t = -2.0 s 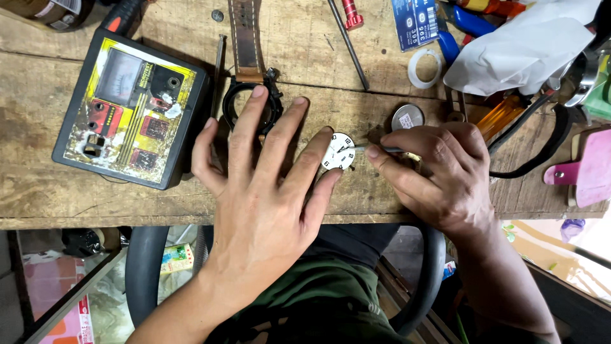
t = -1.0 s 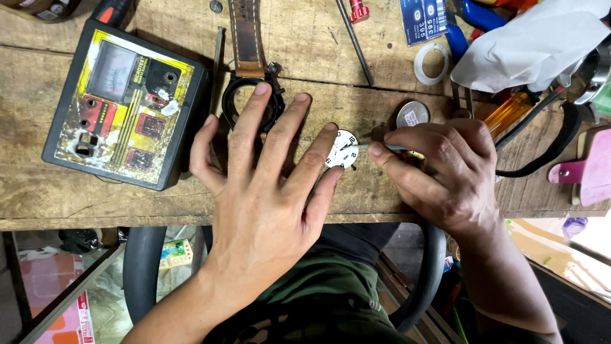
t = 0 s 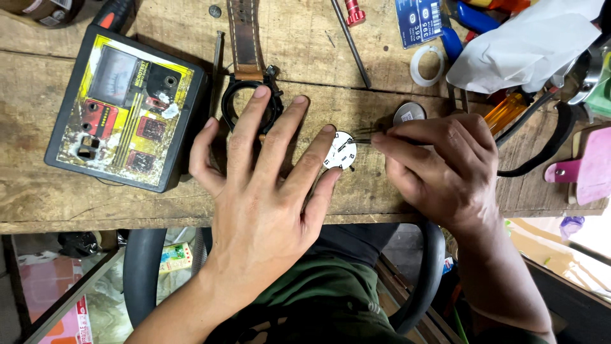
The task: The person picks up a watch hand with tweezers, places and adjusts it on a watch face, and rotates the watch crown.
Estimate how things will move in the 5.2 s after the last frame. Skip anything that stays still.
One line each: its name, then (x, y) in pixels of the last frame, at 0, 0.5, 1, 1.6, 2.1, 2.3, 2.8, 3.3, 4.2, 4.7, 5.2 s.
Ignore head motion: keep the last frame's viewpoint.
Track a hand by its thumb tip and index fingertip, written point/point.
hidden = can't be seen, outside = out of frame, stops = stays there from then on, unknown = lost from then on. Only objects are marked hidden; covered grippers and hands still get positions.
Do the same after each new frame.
metal tweezers: (376, 140) (373, 139) (368, 140) (370, 142) (397, 148) (395, 147) (394, 147) (393, 147) (395, 147) (390, 143) (408, 142)
left hand: (339, 163)/(330, 136) (337, 164)/(329, 137) (337, 165)/(330, 137) (337, 165)/(328, 137) (339, 165)/(330, 134) (343, 164)/(328, 135) (342, 164)/(328, 135) (341, 162)/(344, 140) (332, 157)/(342, 163) (337, 157)/(338, 167) (345, 167)/(341, 142)
right hand: (398, 131)/(375, 139) (392, 130)/(378, 140) (394, 130)/(371, 134) (392, 138)/(371, 136) (384, 141)/(378, 148) (381, 143)/(377, 147) (377, 143)/(373, 148) (375, 143)/(373, 148) (380, 143)/(375, 151) (402, 129)/(388, 139) (417, 134)/(412, 141)

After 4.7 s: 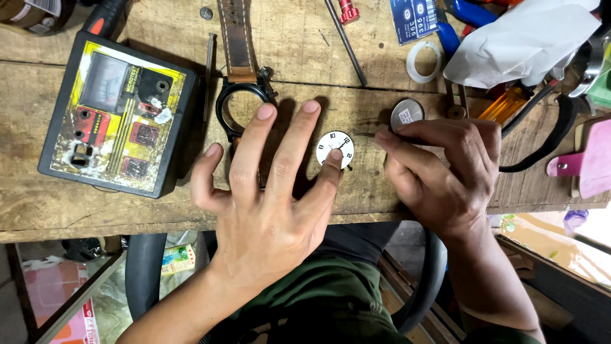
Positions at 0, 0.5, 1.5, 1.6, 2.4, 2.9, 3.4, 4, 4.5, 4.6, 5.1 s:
white watch dial with movement and crown: (335, 151) (337, 152) (336, 149) (336, 149) (339, 151) (365, 168) (403, 220) (426, 260) (437, 268) (437, 269) (413, 235)
metal tweezers: (384, 140) (402, 139) (402, 188) (402, 188) (415, 196) (424, 201) (473, 224) (480, 220) (489, 229) (490, 229) (484, 254)
black watch minute hand: (342, 144) (342, 144) (343, 154) (343, 154) (344, 146) (367, 160) (427, 224) hidden hidden hidden (419, 230)
left hand: (330, 157)/(331, 166) (337, 167)/(333, 141) (334, 160)/(325, 139) (336, 160)/(325, 139) (339, 167)/(330, 125) (375, 186)/(351, 154) (433, 264)/(419, 205) (470, 307)/(475, 266) (473, 316)/(481, 269) (477, 316)/(481, 273) (410, 267)/(419, 196)
right hand: (396, 127)/(382, 137) (411, 131)/(406, 138) (376, 168)/(352, 159) (376, 168)/(352, 161) (390, 167)/(391, 157) (376, 171)/(387, 163) (425, 207)/(436, 200) (435, 229)/(436, 213) (455, 252)/(443, 232) (455, 251)/(446, 232) (471, 257)/(501, 243)

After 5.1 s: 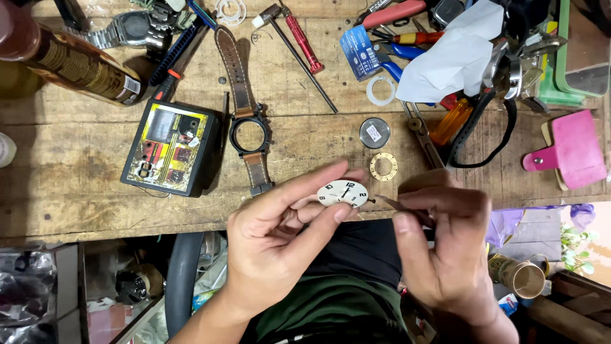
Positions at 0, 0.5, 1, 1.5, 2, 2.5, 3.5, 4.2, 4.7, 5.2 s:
white watch dial with movement and crown: (343, 194) (330, 195) (331, 194) (333, 195) (335, 194) (335, 185) (344, 191) (338, 190) stops
metal tweezers: (411, 212) (392, 217) (390, 212) (389, 210) (389, 209) (407, 178) (398, 193) (396, 194) (398, 192) (399, 197)
black watch minute hand: (347, 190) (334, 191) hidden hidden hidden (339, 178) (344, 183) (329, 191) (344, 191) (344, 199)
left hand: (344, 217)/(343, 167) (328, 206)/(329, 176) (329, 204)/(333, 176) (329, 203)/(333, 175) (331, 203)/(334, 175) (338, 216)/(326, 158) (345, 228)/(338, 163) (339, 225)/(330, 164) stops
right hand: (403, 217)/(419, 201) (379, 220)/(392, 206) (376, 213)/(387, 201) (375, 211)/(386, 201) (376, 210)/(386, 200) (411, 191)/(412, 163) (371, 195)/(380, 191) (371, 192)/(375, 188) (372, 195)/(374, 191) (374, 193)/(376, 194)

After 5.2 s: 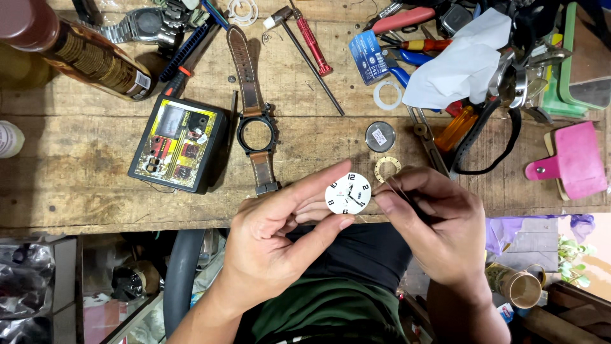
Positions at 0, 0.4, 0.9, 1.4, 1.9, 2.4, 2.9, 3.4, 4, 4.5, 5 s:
white watch dial with movement and crown: (347, 194) (348, 195) (349, 196) (349, 197) (350, 197) (348, 197) (347, 197) (347, 198) (333, 186) (299, 173) (299, 172)
metal tweezers: (407, 200) (408, 198) (409, 198) (412, 198) (409, 200) (408, 200) (408, 203) (408, 204) (400, 195) (362, 160) (356, 159)
black watch minute hand: (355, 200) (347, 189) (351, 188) (351, 190) (350, 206) (343, 204) (348, 190) (349, 191) (315, 174) (295, 164) (292, 163)
left hand: (349, 228)/(343, 167) (350, 229)/(344, 168) (350, 229)/(345, 168) (349, 227)/(343, 170) (349, 229)/(345, 169) (347, 228)/(341, 169) (347, 228)/(341, 171) (346, 229)/(341, 170) (334, 212)/(326, 166) (303, 185)/(293, 159) (302, 185)/(291, 156)
right hand: (383, 195)/(384, 197) (378, 202)/(385, 193) (378, 201)/(387, 192) (383, 200)/(388, 196) (379, 200)/(386, 195) (381, 197)/(383, 195) (376, 201)/(381, 194) (377, 201)/(379, 201) (373, 194)/(367, 187) (357, 164)/(357, 151) (346, 154)/(343, 145)

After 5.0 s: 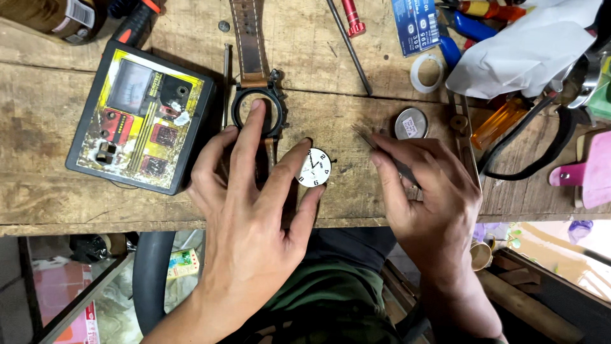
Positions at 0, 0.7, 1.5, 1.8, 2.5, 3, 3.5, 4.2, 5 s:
metal tweezers: (390, 158) (372, 161) (379, 167) (334, 252) (326, 252) (320, 249) (321, 251) (318, 257) (348, 175)
thin watch second hand: hidden hidden hidden (289, 254) (273, 270) (287, 268) (290, 266) (290, 264) (323, 167)
black watch minute hand: (311, 161) (310, 160) (305, 166) hidden hidden hidden hidden hidden (297, 175)
left hand: (316, 185)/(306, 148) (321, 185)/(303, 146) (265, 224)/(265, 173) (143, 178)/(279, 114) (192, 160)/(349, 158) (229, 149)/(373, 164) (242, 147)/(379, 164) (236, 143)/(380, 156) (307, 195)/(288, 162)
right hand: (376, 149)/(375, 138) (359, 159)/(361, 148) (366, 160)/(364, 154) (335, 254)/(331, 247) (345, 257)/(337, 248) (337, 244)/(328, 247) (337, 245)/(328, 248) (330, 241)/(325, 248) (352, 166)/(347, 173)

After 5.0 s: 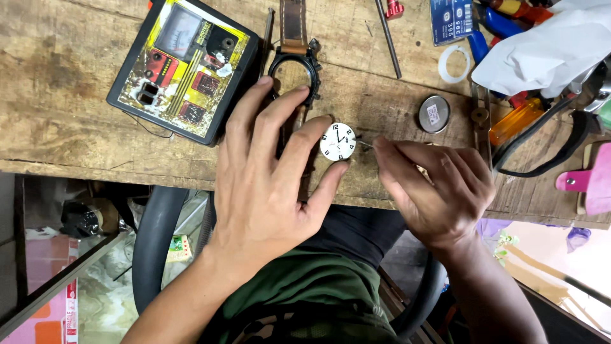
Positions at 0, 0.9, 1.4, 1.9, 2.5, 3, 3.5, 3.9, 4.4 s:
metal tweezers: (377, 149) (370, 127) (371, 131) (371, 130) (371, 130) (371, 132) (370, 133) (370, 132) (377, 129)
black watch minute hand: (337, 135) (341, 128) (343, 127) stops
left hand: (341, 159)/(327, 123) (338, 149)/(328, 116) (339, 144)/(329, 118) (341, 145)/(332, 117) (341, 145)/(335, 112) (341, 147)/(340, 139) (346, 150)/(340, 141) (348, 151)/(338, 134) (348, 148)/(332, 116)
right hand: (382, 141)/(377, 146) (375, 125)/(371, 134) (375, 125)/(371, 135) (374, 122)/(371, 134) (374, 123)/(370, 134) (374, 124)/(372, 135) (372, 121)/(372, 135) (373, 123)/(372, 135) (379, 125)/(384, 125)

